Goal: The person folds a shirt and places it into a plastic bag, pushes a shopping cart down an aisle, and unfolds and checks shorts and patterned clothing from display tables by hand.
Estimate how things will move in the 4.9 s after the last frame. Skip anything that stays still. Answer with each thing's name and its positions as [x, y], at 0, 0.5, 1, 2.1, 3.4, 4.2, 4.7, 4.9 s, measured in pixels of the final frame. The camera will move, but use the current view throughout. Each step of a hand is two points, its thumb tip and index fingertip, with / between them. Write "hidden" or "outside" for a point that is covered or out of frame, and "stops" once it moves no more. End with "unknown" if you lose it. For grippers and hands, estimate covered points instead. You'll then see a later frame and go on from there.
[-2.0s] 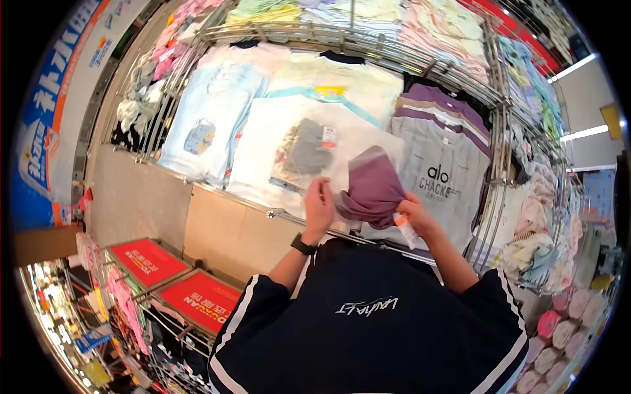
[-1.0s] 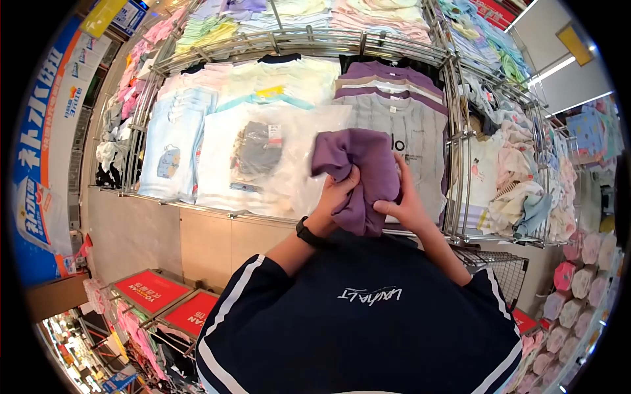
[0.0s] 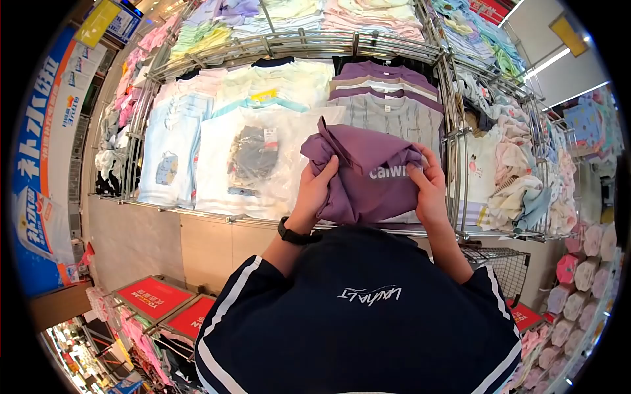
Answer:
purple T-shirt: [365, 175] [351, 163] [361, 170] [401, 154] [408, 170] [450, 139] [387, 159] [379, 164]
left hand: [334, 157]/[340, 148] [358, 163]/[361, 155] [354, 159]/[363, 161] [377, 162]/[384, 157] [410, 162]/[415, 136] [379, 123]/[388, 129] [381, 141]/[393, 138] [360, 139]/[377, 138]
right hand: [410, 166]/[413, 144] [373, 199]/[376, 167] [371, 187]/[365, 181] [439, 148]/[422, 135] [434, 159]/[431, 152] [515, 97]/[502, 98] [410, 187]/[426, 154] [407, 183]/[427, 155]

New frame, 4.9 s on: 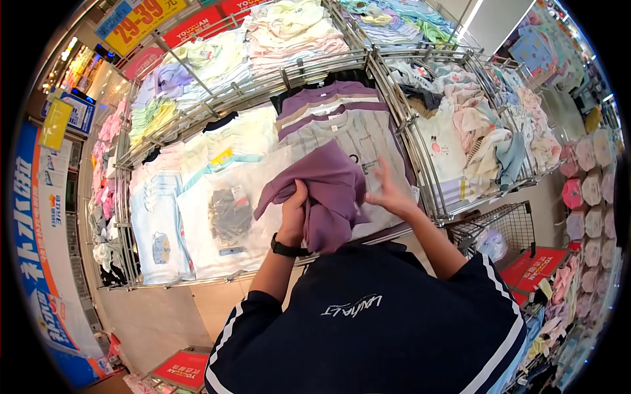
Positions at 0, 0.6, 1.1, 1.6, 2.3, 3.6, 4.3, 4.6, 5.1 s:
purple T-shirt: [325, 192] [340, 170] [347, 185] [318, 195] [358, 182] [347, 179] [353, 175] [370, 176] [366, 149]
left hand: [299, 178]/[317, 170] [311, 209]/[310, 211] [330, 189]/[327, 168] [312, 189]/[332, 174] [346, 234]/[356, 209] [348, 217]/[350, 192] [297, 181]/[293, 155] [365, 176]/[371, 161] [311, 103]/[310, 90]
right hand: [363, 197]/[374, 162] [396, 139]/[393, 121] [361, 183]/[349, 148] [348, 193]/[345, 190] [378, 171]/[355, 166] [356, 156]/[350, 146] [384, 162]/[375, 161] [385, 139]/[377, 132] [415, 111]/[414, 105]

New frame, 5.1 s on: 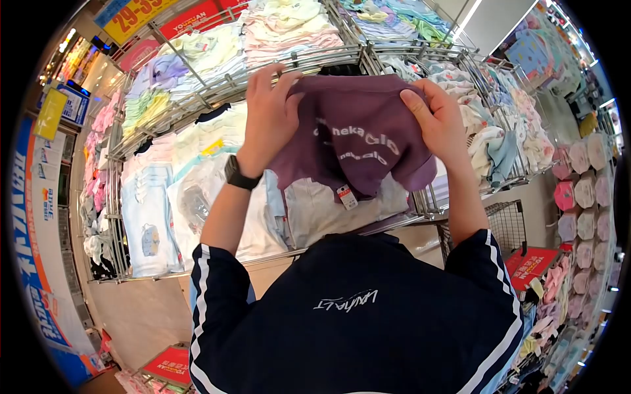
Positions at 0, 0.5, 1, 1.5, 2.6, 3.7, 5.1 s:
purple T-shirt: [353, 133] [335, 158] [343, 205] [336, 175] [324, 173] [330, 162] [334, 176]
left hand: [301, 87]/[299, 74] [318, 125]/[323, 127] [257, 181]/[265, 163] [271, 123]/[273, 122] [277, 212]/[275, 216] [284, 209]/[289, 209] [303, 236]/[301, 239]
right hand: [403, 97]/[402, 91] [363, 167]/[368, 124] [442, 198]/[443, 187] [394, 105]/[401, 109] [378, 176]/[379, 180] [401, 182]/[402, 187] [397, 194]/[404, 190]

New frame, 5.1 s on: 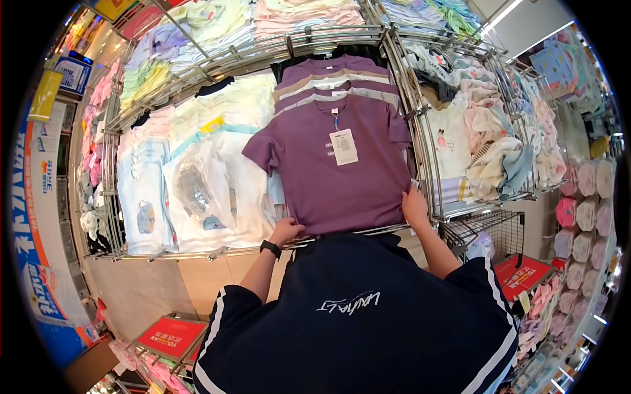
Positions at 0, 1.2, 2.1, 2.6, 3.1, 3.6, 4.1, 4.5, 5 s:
purple T-shirt: [340, 165] [342, 156] [350, 166] [356, 161] [357, 163] [356, 155] stops
left hand: [301, 228]/[299, 231] [334, 145]/[324, 123] [369, 156]/[374, 143] [386, 125]/[392, 119] [391, 109]/[398, 101] [397, 92]/[395, 94] [391, 82]/[391, 81] [391, 96]/[394, 85] [393, 102]/[385, 96]
right hand: [404, 195]/[412, 192] [365, 106]/[363, 95] [399, 135]/[399, 134] [402, 144]/[408, 136] [395, 136]/[402, 139] [398, 134]/[404, 134] [395, 130]/[393, 136] [398, 131]/[401, 131] [395, 136]/[400, 131]

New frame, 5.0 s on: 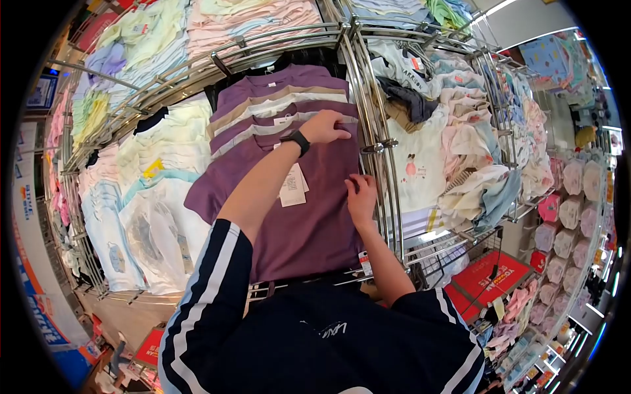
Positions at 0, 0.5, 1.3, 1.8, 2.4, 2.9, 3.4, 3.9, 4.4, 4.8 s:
purple T-shirt: [299, 207] [296, 207] [301, 205] [286, 207] [286, 206] [280, 210] [281, 214] [288, 208] [295, 201] [291, 205]
left hand: [347, 136]/[338, 126] [334, 140]/[341, 127] [341, 124]/[337, 114] [291, 153]/[285, 135] [232, 215]/[226, 219] [224, 218]/[217, 220] [229, 214]/[214, 204] [232, 214]/[231, 212] [257, 255]/[250, 256] [261, 273]/[254, 266]
right hand: [349, 181]/[355, 173] [344, 180]/[353, 172] [355, 175]/[356, 179] [320, 197]/[321, 176] [253, 203]/[252, 194] [209, 175]/[209, 166] [207, 173]/[207, 168] [223, 173]/[214, 166] [249, 234]/[237, 215] [335, 252]/[340, 227]

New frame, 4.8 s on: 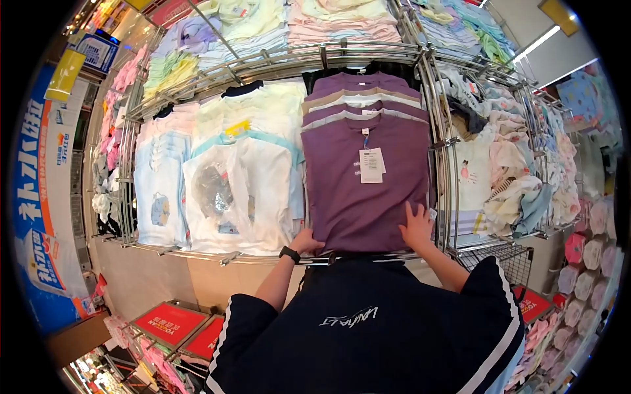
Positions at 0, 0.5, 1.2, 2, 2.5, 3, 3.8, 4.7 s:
clear plastic bag: [225, 187] [225, 187] [225, 187] [226, 191] [271, 204] [265, 229] [426, 276] [481, 301]
left hand: [324, 242]/[317, 237] [321, 238]/[322, 237] [315, 247]/[312, 250] [230, 218]/[228, 219] [289, 255]/[271, 233] [280, 256]/[241, 230] [397, 330]/[415, 309] [468, 335]/[464, 330]
right hand: [401, 227]/[410, 204] [420, 233]/[427, 235] [425, 238]/[427, 236] [389, 216]/[393, 207] [275, 248]/[268, 231] [268, 289]/[261, 274] [436, 305]/[441, 293] [470, 319]/[468, 317]

